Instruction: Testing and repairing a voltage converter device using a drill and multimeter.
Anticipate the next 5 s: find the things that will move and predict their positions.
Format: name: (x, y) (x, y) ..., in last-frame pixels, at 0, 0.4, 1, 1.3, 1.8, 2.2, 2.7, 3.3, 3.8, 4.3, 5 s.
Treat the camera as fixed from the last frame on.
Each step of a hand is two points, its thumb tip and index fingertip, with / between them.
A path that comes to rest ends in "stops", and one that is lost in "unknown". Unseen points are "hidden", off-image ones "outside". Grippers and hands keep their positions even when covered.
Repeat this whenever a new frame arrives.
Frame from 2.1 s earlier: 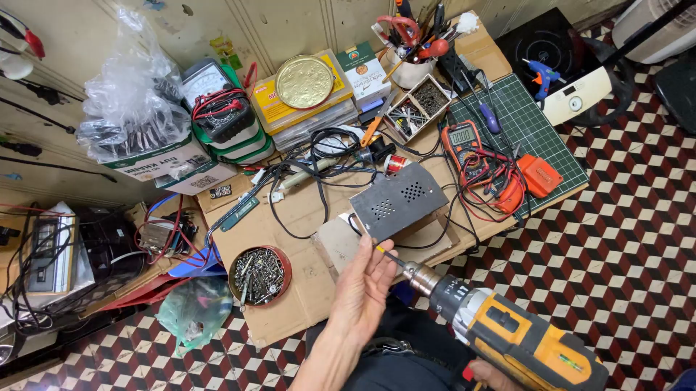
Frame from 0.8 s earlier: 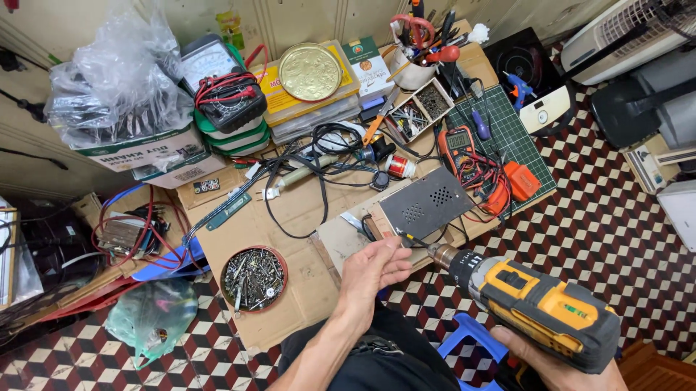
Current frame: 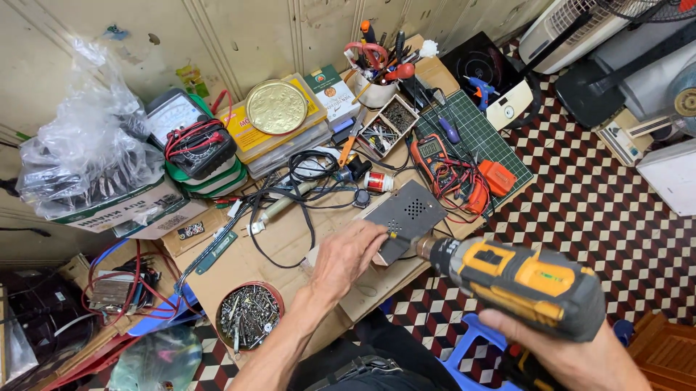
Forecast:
yellow and black cordless drill: (517, 285) (497, 173) (494, 171) (501, 172) (486, 163) (477, 137) (467, 145) (474, 140) (471, 139) (467, 139) (587, 257)
small metal screw: (387, 231) (389, 187) (386, 183) (393, 187) (393, 188) hidden hidden hidden hidden hidden hidden
left hand: (382, 239)/(383, 230) (369, 195)/(386, 183) (369, 196)/(386, 180) (371, 200)/(389, 187) (373, 203)/(388, 185) (385, 210)/(378, 188) (384, 205)/(379, 187) (384, 205)/(379, 188) (384, 205)/(379, 188) (386, 204)/(380, 186) (408, 214)/(394, 180)
right hand: (486, 320)/(483, 286) (468, 210)/(464, 180) (466, 211)/(469, 179) (470, 212)/(470, 176) (461, 210)/(459, 167) (459, 194)/(475, 183) (442, 198)/(449, 169) (457, 196)/(476, 184) (449, 195)/(461, 175) (449, 197)/(459, 172) (557, 286)/(560, 268)

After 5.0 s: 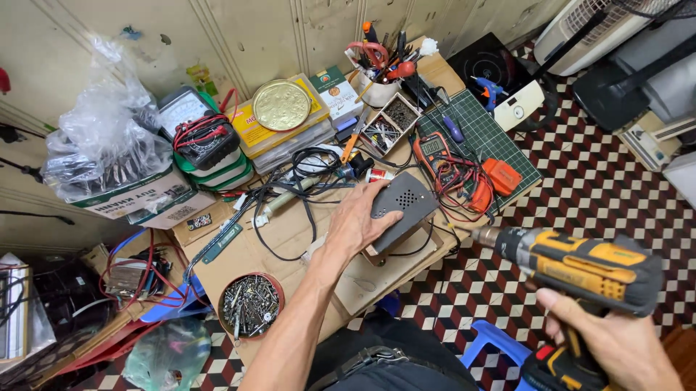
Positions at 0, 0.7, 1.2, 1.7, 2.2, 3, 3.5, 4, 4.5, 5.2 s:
yellow and black cordless drill: (576, 269) (423, 311) (431, 309) (409, 308) (346, 290) (348, 278) (349, 272) (344, 270) stops
left hand: (397, 215)/(385, 181) (359, 209)/(352, 196) (384, 179)/(380, 179) (361, 264)/(359, 256) (209, 351)/(210, 350) (246, 333)/(234, 308) (237, 317)/(234, 300) (232, 316)/(229, 303) (232, 310)/(233, 295) (235, 312)/(235, 298)
right hand: (543, 297)/(550, 280) (427, 340)/(432, 323) (432, 344)/(427, 321) (391, 333)/(395, 311) (334, 319)/(343, 313) (340, 284)/(339, 282) (331, 284)/(337, 286) (327, 284)/(334, 286) stops

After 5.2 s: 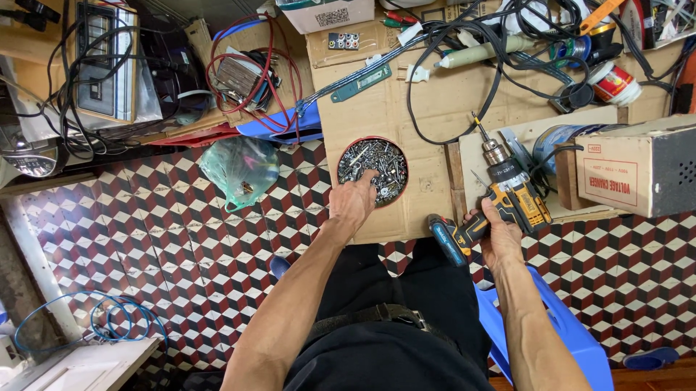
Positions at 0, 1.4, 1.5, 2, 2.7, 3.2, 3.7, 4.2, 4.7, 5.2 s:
left hand: (372, 187)/(375, 172) (375, 168)/(374, 163) (371, 165)/(369, 162) (367, 160)/(363, 157) (378, 173)/(374, 165) (368, 161)/(369, 166) (368, 163)/(372, 173) (359, 159)/(360, 161) (362, 161)/(363, 162) (364, 161)/(365, 163)

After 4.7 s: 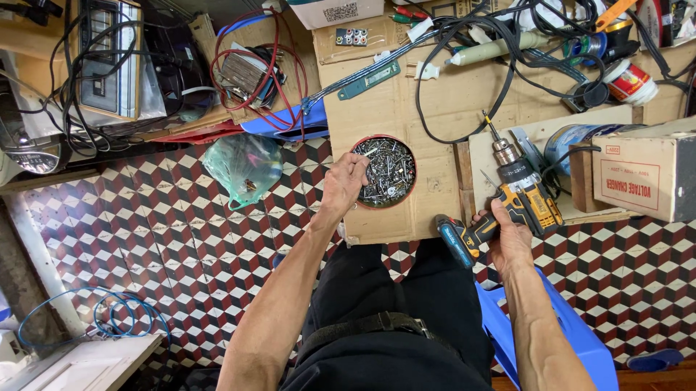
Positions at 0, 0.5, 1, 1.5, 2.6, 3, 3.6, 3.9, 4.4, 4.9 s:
left hand: (364, 161)/(365, 162) (367, 161)/(367, 164) (370, 161)/(369, 165) (400, 193)/(398, 140) (391, 197)/(379, 136) (382, 189)/(380, 133) (384, 178)/(379, 130) (392, 183)/(378, 131) (383, 180)/(379, 130) (388, 184)/(388, 179)

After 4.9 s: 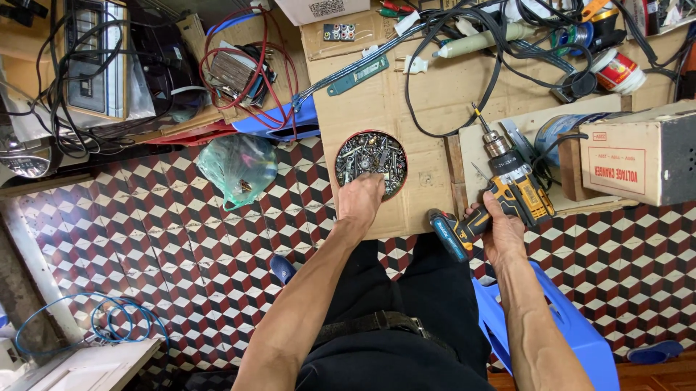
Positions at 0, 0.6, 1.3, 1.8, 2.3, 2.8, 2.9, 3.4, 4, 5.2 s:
yellow and black cordless drill: (519, 189) (518, 189) (513, 185) (509, 189) (512, 228) outside outside outside outside outside
small metal screw: hidden hidden (386, 180) (388, 178) (379, 193) (443, 186) (469, 194) (592, 214) (620, 214) (663, 211)
left hand: (382, 182)/(382, 178) (381, 175)/(380, 177) (386, 190)/(379, 186) (380, 206)/(381, 176) (367, 203)/(379, 187) (427, 198)/(441, 180) (451, 200)/(467, 187) (551, 214)/(565, 199) (602, 203)/(614, 192) (655, 218)/(661, 203)
right hand: (487, 195)/(484, 197) (487, 195)/(483, 198) (483, 190)/(478, 194) (477, 195)/(475, 196) (475, 240)/(485, 234) (614, 369)/(617, 325) (629, 357)/(623, 313) outside (680, 325)/(692, 289) outside

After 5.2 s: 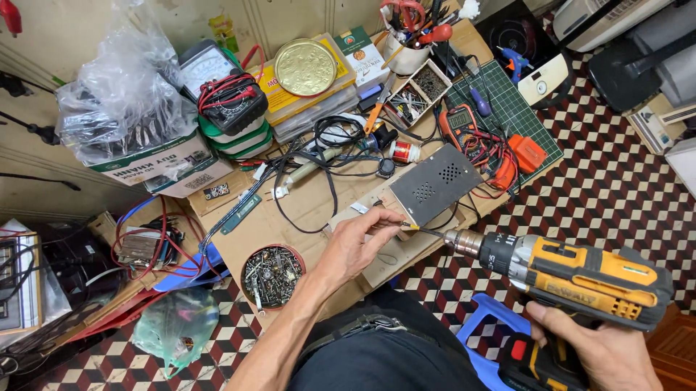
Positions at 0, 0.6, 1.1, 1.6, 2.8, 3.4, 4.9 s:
yellow and black cordless drill: (576, 280) (559, 239) (559, 218) (561, 226) (564, 223) (590, 268) (555, 275)
small metal screw: (400, 225) (413, 212) (413, 215) (414, 216) (415, 213) (394, 219) (411, 217)
left hand: (396, 232)/(399, 220) (410, 219)/(410, 208) (403, 218)/(399, 180) (402, 221)/(421, 194) (407, 225)/(421, 195) (376, 218)/(393, 213) (410, 233)/(415, 220)
right hand: (537, 311)/(544, 298) (532, 280)/(533, 257) (530, 264)/(533, 241) (537, 276)/(531, 245) (530, 270)/(533, 246) (572, 323)/(577, 318) (535, 316)/(537, 278)

